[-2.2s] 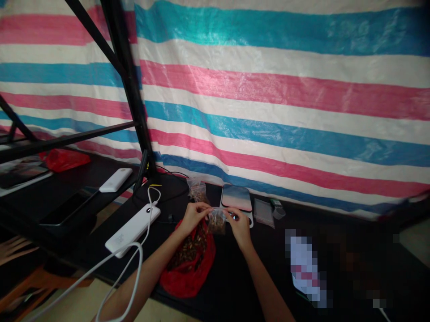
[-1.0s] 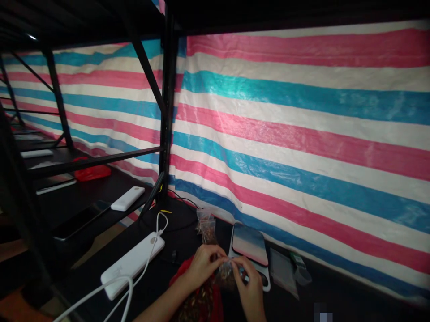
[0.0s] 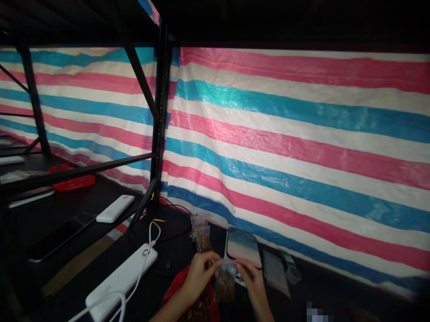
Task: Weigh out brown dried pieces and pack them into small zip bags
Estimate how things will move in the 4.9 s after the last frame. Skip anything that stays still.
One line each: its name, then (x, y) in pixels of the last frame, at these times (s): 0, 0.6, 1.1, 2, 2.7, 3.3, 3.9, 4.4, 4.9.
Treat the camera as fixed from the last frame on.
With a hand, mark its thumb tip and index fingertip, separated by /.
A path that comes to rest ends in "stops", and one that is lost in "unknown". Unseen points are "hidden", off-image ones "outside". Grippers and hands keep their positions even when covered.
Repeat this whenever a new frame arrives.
small zip bag filled with brown pieces: (225, 282) (199, 247) (201, 250) stops
small clear zip bag: (275, 272) (275, 272) (275, 272) (275, 272) (269, 266) (270, 264) (242, 242) (234, 246) (237, 247)
left hand: (223, 260)/(223, 267) (192, 236)/(192, 239) (197, 240)/(197, 239) (200, 238)/(200, 238) (199, 238)/(198, 237) (223, 253)/(223, 250) (245, 264)/(242, 258) (245, 264)/(242, 263) (242, 264)/(242, 271)
right hand: (237, 264)/(233, 264) (249, 261)/(243, 261) (253, 260)/(247, 256) (267, 259)/(264, 252) (275, 282)/(267, 265) (275, 262)/(272, 259) (246, 259)/(243, 252) (245, 263)/(243, 261) (246, 265)/(242, 261)

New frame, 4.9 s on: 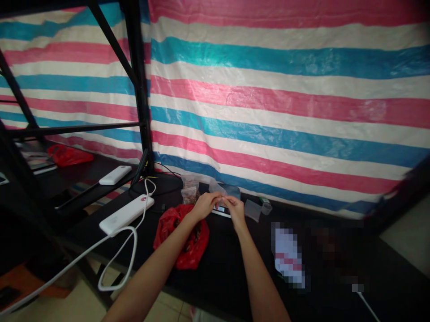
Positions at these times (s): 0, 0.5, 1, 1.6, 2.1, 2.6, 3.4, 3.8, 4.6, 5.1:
small clear zip bag: (217, 190) (221, 195) (218, 192) (219, 203) (221, 203) (221, 201) (226, 197) (231, 194) (222, 194) (222, 194)
small clear plastic cup: (266, 208) (266, 208) (266, 208) (266, 208) (266, 208) (266, 208) (266, 208) (266, 208) (210, 208) (195, 225)
left hand: (221, 200)/(221, 206) (218, 200)/(217, 201) (219, 203)/(219, 200) (226, 215)/(227, 193) (227, 215)/(226, 190) (227, 213)/(226, 192) (226, 205)/(226, 195) (231, 203)/(231, 188) (182, 230)/(184, 210) (174, 215)/(179, 215)
right hand: (223, 200)/(222, 200) (223, 198)/(222, 200) (222, 201)/(222, 197) (224, 199)/(223, 197) (225, 200)/(223, 197) (226, 199)/(224, 197) (260, 206)/(262, 194) (263, 210)/(265, 202) (206, 213)/(208, 201) (192, 236)/(191, 223)

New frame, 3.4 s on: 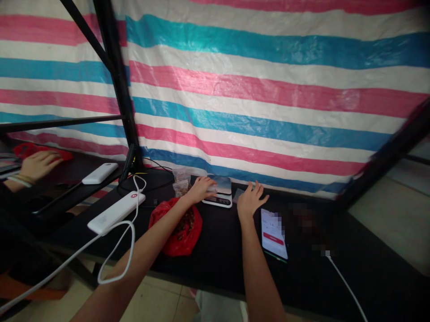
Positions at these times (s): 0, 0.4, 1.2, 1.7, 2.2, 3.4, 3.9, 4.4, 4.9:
small clear plastic cup: (255, 190) (254, 193) (202, 197) (188, 215) (191, 210) (187, 209) (192, 213) (189, 212) (185, 213)
red plastic bag of brown dried pieces: (177, 227) (177, 227) (178, 226) (177, 227) (176, 219) (182, 217) (182, 219) (179, 219) (177, 218)
left hand: (218, 194)/(217, 184) (222, 191)/(222, 177) (175, 221)/(177, 202) (167, 207)/(172, 207) (163, 193)/(173, 188) (164, 208)/(170, 204) (170, 207)/(176, 201) (170, 203)/(174, 198) (166, 202)/(171, 198)
right hand: (249, 192)/(250, 181) (252, 195)/(254, 188) (198, 203)/(200, 191) (186, 225)/(184, 213) (190, 217)/(186, 206) (185, 217)/(181, 203) (188, 221)/(188, 211) (184, 217)/(184, 206) (183, 222)/(180, 210)

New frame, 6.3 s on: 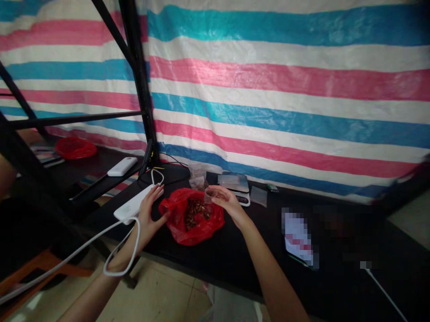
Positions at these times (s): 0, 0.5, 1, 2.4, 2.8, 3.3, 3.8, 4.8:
small clear plastic cup: (210, 196) (251, 182) (253, 183) (244, 167) (242, 178) (207, 209) (205, 202) (196, 207)
red plastic bag of brown dried pieces: (193, 216) (193, 216) (193, 216) (193, 216) (193, 216) (191, 214) (189, 215) (180, 222)
left hand: (170, 210)/(164, 188) (234, 189)/(234, 175) (243, 188)/(242, 177) (240, 180)/(240, 172) (235, 178)/(234, 163) (197, 205)/(203, 187) (184, 201)/(190, 196) (173, 208)/(177, 206)
right hand: (212, 199)/(209, 188) (248, 182)/(252, 176) (249, 183)/(254, 178) (241, 170)/(236, 160) (241, 179)/(241, 171) (205, 216)/(200, 206) (203, 206)/(199, 198) (193, 214)/(189, 203)

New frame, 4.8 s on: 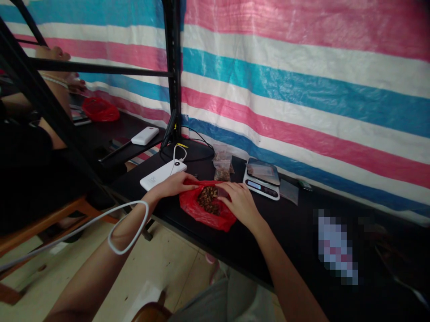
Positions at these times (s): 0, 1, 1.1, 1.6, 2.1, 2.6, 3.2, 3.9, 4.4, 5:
small clear zip bag: (263, 170) (263, 170) (263, 170) (263, 170) (263, 170) (263, 170) (263, 170) (270, 171) (274, 174) (268, 175)
small clear plastic cup: (222, 192) (222, 200) (223, 198) (219, 199) (221, 197) (217, 193) (273, 176) (291, 176) (293, 173) (291, 172)
red plastic bag of brown dried pieces: (208, 205) (210, 207) (210, 207) (209, 205) (210, 202) (208, 202) (217, 200) stops
left hand: (199, 189)/(201, 187) (199, 181)/(197, 179) (192, 184)/(190, 180) (199, 202)/(183, 186) (192, 197)/(185, 185) (194, 194)/(188, 186) (270, 190)/(274, 175) (278, 178)/(274, 168) (287, 180)/(291, 171) (286, 177)/(286, 169)
right hand: (218, 198)/(215, 187) (219, 205)/(214, 194) (218, 205)/(213, 195) (216, 206)/(211, 195) (217, 202)/(213, 191) (218, 199)/(217, 186) (283, 173)/(280, 166) (301, 177)/(296, 173) (300, 174)/(304, 171) (295, 173)/(297, 163)

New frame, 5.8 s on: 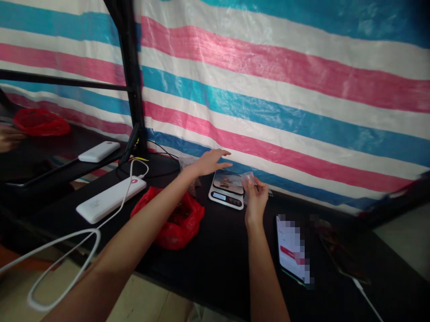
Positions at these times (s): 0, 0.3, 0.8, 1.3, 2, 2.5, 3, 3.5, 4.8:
small clear plastic cup: (248, 182) (209, 184) (181, 211) (190, 207) (186, 220) (179, 215) (174, 215) (204, 190) (262, 182)
red plastic bag of brown dried pieces: (171, 217) (171, 217) (164, 216) (170, 218) (169, 224) (164, 224) (163, 225) (171, 221) (174, 202)
left hand: (233, 167)/(233, 156) (187, 198)/(194, 185) (180, 190)/(180, 191) (177, 202)/(173, 199) (164, 195)/(167, 199) (166, 193)/(167, 196) (166, 194)/(166, 199) (169, 192)/(170, 196) (241, 196)/(242, 180)
right hand: (252, 179)/(257, 180) (214, 186)/(217, 173) (186, 217)/(175, 208) (194, 212)/(186, 201) (183, 227)/(186, 219) (175, 224)/(177, 212) (174, 226)/(173, 211) (206, 195)/(203, 182) (265, 186)/(267, 183)

